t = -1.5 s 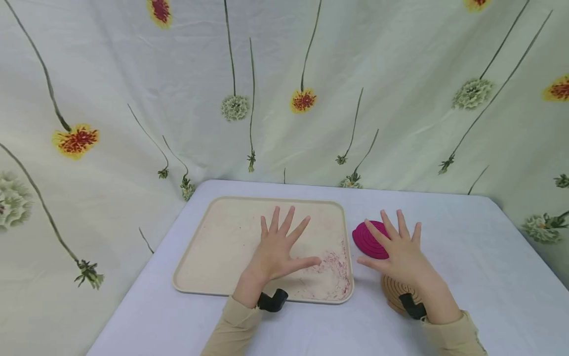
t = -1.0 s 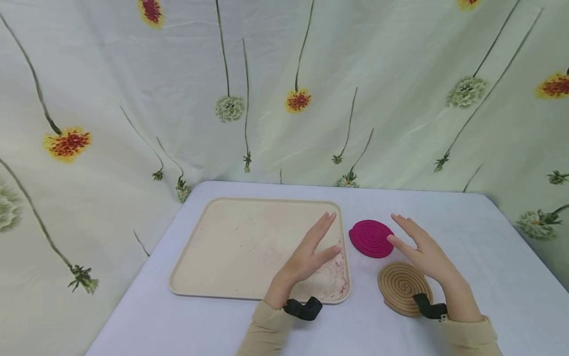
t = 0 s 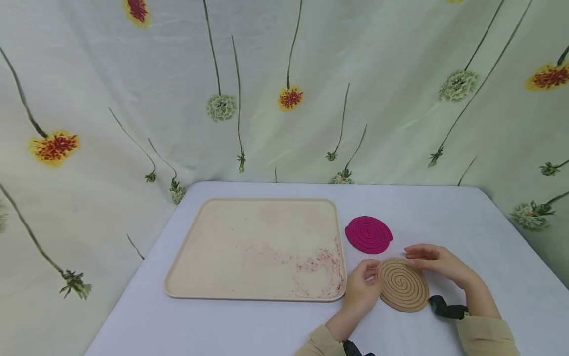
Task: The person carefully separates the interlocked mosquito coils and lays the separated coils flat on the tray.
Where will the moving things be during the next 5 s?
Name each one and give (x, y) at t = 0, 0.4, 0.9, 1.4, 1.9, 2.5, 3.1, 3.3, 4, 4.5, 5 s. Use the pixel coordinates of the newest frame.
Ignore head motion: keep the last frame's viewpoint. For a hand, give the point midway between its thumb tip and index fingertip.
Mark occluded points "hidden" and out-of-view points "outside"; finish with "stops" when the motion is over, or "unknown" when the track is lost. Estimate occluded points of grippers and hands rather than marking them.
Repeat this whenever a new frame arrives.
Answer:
tan spiral mosquito coil: (403, 284) (403, 286) (398, 281) (372, 244) (322, 225) (324, 227) (324, 224) (324, 225) (324, 233) stops
tan spiral mosquito coil: (403, 284) (403, 286) (398, 281) (372, 244) (323, 225) (325, 227) (325, 224) (324, 225) (326, 233) stops
left hand: (371, 269) (372, 272) (368, 272) (341, 235) (304, 219) (309, 218) (313, 224) (313, 224) (313, 233) stops
right hand: (394, 254) (397, 262) (396, 257) (372, 232) (320, 234) (311, 232) (316, 223) (316, 223) (318, 228) stops

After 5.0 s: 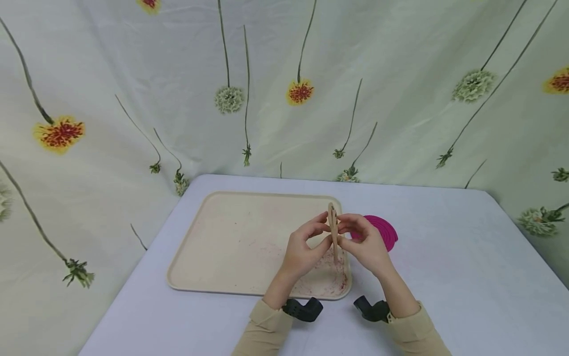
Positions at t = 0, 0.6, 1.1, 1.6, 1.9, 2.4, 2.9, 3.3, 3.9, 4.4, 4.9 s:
tan spiral mosquito coil: (333, 232) (333, 234) (332, 236) (331, 238) (329, 239) (324, 239) (324, 237) (318, 241) (314, 234) (313, 225) (316, 224)
tan spiral mosquito coil: (334, 232) (335, 233) (337, 234) (338, 234) (340, 235) (343, 233) (348, 229) (350, 234) (348, 232) stops
left hand: (321, 234) (320, 234) (319, 236) (319, 237) (318, 238) (313, 240) (313, 236) (299, 223) (293, 221) (294, 226) (296, 225)
right hand: (326, 227) (325, 227) (325, 227) (327, 227) (327, 229) (330, 229) (336, 224) (343, 224) (351, 221) (350, 224) (346, 227)

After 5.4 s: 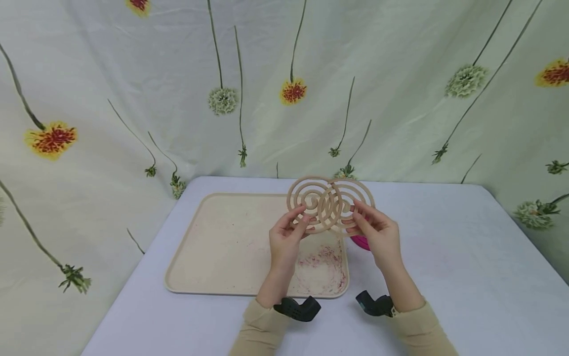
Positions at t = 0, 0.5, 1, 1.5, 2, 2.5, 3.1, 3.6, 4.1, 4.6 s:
tan spiral mosquito coil: (313, 203) (317, 197) (317, 226) (314, 230) (313, 209) (327, 206) (324, 233) (311, 211) (314, 199) (315, 208)
tan spiral mosquito coil: (346, 207) (353, 199) (354, 215) (351, 225) (350, 205) (348, 204) (350, 239) (346, 219) (352, 206) (356, 213)
left hand: (296, 212) (304, 216) (294, 222) (296, 223) (292, 209) (301, 211) (305, 231) (291, 211) (294, 208) (294, 214)
right hand: (343, 209) (348, 205) (349, 216) (343, 229) (339, 212) (344, 208) (343, 231) (344, 216) (350, 205) (354, 212)

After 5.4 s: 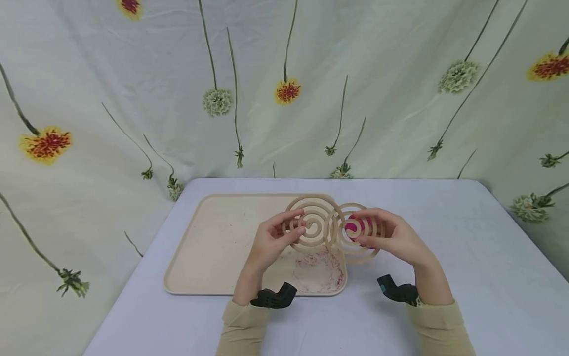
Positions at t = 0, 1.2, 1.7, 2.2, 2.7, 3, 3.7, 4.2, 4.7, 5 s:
tan spiral mosquito coil: (311, 224) (308, 204) (311, 193) (308, 212) (312, 223) (306, 208) (307, 207) (316, 221) (325, 227) (326, 227)
tan spiral mosquito coil: (354, 232) (349, 208) (352, 199) (352, 222) (354, 231) (350, 215) (345, 209) (348, 233) (353, 218) (353, 207)
left hand: (292, 221) (286, 206) (289, 205) (284, 218) (289, 225) (286, 215) (283, 204) (288, 217) (298, 222) (298, 222)
right hand: (345, 228) (346, 203) (355, 196) (347, 218) (348, 229) (346, 215) (344, 208) (348, 226) (352, 213) (354, 207)

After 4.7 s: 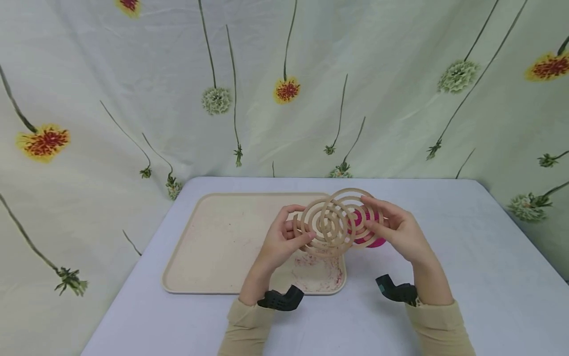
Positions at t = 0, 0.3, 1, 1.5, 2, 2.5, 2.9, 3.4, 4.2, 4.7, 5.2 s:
tan spiral mosquito coil: (325, 226) (325, 226) (321, 225) (314, 218) (303, 215) (292, 214) (282, 209) (275, 206) (263, 201) (268, 213) (269, 216)
tan spiral mosquito coil: (352, 218) (353, 207) (356, 220) (352, 198) (351, 199) (342, 207) (336, 210) (324, 209) (321, 210) (319, 208) (321, 217)
left hand: (298, 221) (298, 221) (294, 219) (285, 214) (271, 209) (268, 217) (259, 213) (251, 210) (238, 204) (240, 212) (244, 221)
right hand: (351, 212) (353, 206) (356, 213) (356, 197) (359, 205) (350, 199) (341, 211) (335, 214) (334, 209) (327, 210) (327, 215)

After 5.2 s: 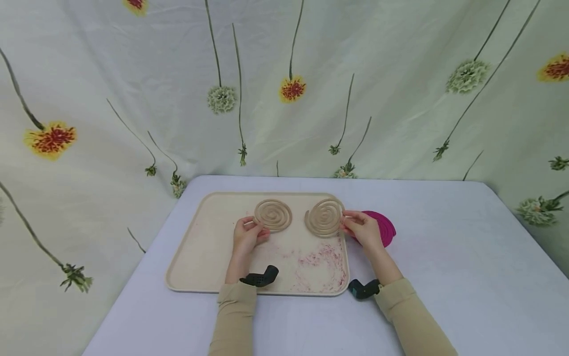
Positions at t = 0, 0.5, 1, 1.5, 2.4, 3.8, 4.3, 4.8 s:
magenta double mosquito coil: (375, 228) (375, 228) (375, 228) (375, 228) (375, 228) (371, 230) (371, 232) (370, 218)
left hand: (248, 220) (244, 220) (242, 211) (268, 204) (340, 225) (351, 233) (347, 231) (342, 225)
right hand: (331, 216) (325, 220) (321, 222) (340, 216) (376, 206) (380, 216) (377, 218) (378, 207)

